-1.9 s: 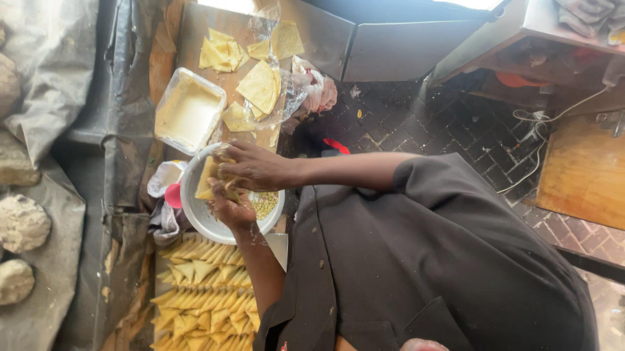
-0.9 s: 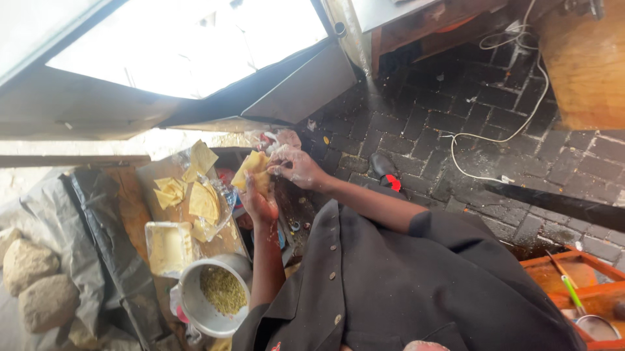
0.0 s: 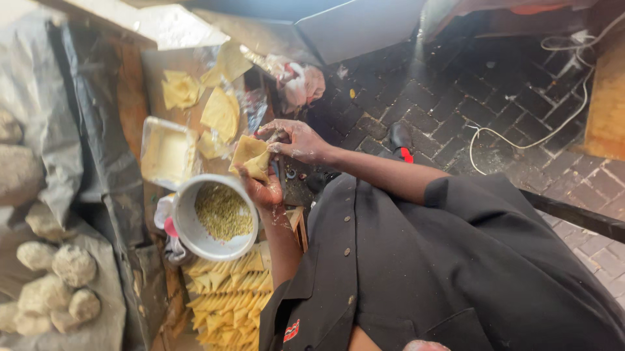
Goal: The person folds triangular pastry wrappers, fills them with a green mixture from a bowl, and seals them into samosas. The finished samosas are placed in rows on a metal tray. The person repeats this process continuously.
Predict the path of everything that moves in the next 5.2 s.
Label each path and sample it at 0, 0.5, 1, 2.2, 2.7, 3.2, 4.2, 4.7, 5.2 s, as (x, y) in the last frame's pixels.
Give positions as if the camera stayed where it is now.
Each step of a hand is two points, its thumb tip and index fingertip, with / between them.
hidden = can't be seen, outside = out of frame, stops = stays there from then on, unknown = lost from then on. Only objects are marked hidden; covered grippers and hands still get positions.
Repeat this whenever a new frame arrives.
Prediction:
triangular yellow samosa pastry: (251, 158) (202, 220) (191, 263) (190, 248) (199, 249) (180, 218) (176, 201) (178, 186) (179, 204)
left hand: (242, 164)/(244, 145) (206, 220)/(199, 209) (195, 264)/(186, 259) (185, 251)/(184, 245) (200, 247)/(192, 247) (184, 223)/(175, 212) (178, 206)/(173, 194) (191, 191)/(192, 179) (183, 207)/(177, 193)
right hand: (270, 147)/(259, 132) (212, 214)/(198, 199) (192, 253)/(177, 246) (191, 136)/(197, 132) (187, 145)/(192, 143) (193, 193)/(181, 200) (198, 187)/(161, 190) (199, 185)/(157, 196) (196, 178)/(159, 187)

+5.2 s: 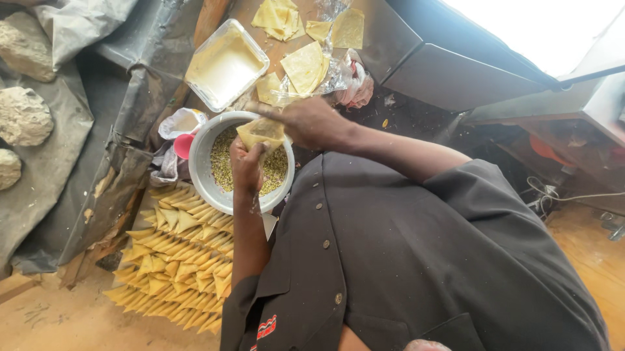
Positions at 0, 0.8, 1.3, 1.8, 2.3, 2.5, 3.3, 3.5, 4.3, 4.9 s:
triangular yellow samosa pastry: (261, 135) (278, 126) (277, 127) (296, 152) (263, 157) (267, 162) (280, 104) (281, 116) (233, 221) (226, 241)
left hand: (265, 141)/(264, 122) (281, 135)/(269, 109) (276, 130)/(276, 115) (291, 148)/(282, 118) (273, 164)/(272, 148) (279, 169)/(272, 155) (288, 109)/(282, 103) (290, 117)/(281, 115) (239, 225)/(237, 219) (231, 239)/(225, 246)
right hand: (291, 120)/(253, 105) (277, 132)/(264, 104) (283, 124)/(269, 94) (280, 135)/(263, 107) (285, 151)/(276, 121) (287, 157)/(282, 141) (303, 104)/(283, 83) (291, 110)/(271, 102) (255, 186)/(234, 186) (274, 167)/(260, 164)

